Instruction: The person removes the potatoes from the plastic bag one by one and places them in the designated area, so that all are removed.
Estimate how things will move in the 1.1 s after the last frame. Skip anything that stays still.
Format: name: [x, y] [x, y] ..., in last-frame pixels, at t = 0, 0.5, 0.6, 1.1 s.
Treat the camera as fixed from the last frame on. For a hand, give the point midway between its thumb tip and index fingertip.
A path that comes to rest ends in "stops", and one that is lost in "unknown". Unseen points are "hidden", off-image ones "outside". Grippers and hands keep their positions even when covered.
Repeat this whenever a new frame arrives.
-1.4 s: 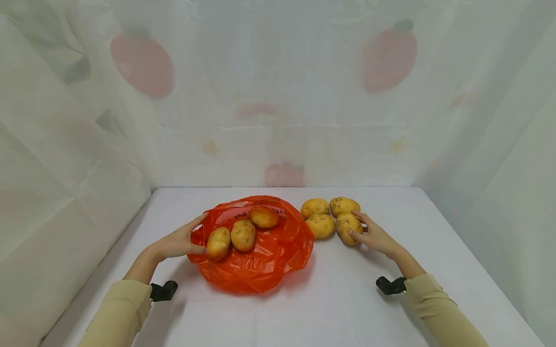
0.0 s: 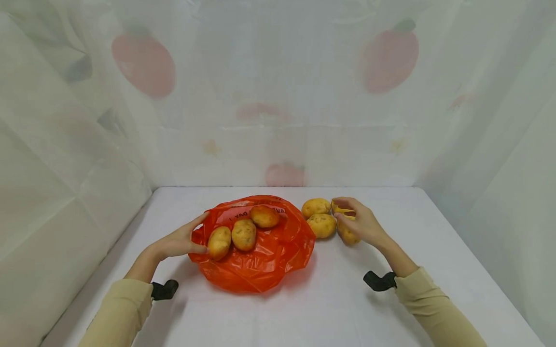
right hand: [329, 209] [303, 212] [296, 213] unknown

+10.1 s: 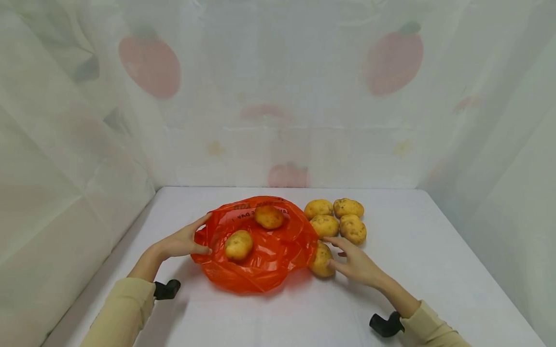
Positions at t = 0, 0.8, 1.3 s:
right hand: [319, 251] [305, 237] unknown

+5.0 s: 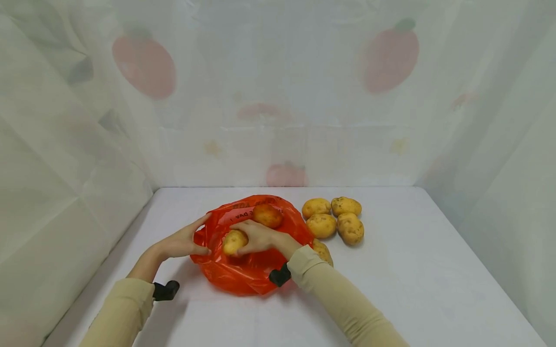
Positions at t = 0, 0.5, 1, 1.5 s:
smooth yellow potato: [235, 242] [233, 235] [235, 231] hidden
right hand: [225, 242] [222, 236] [225, 231] unknown

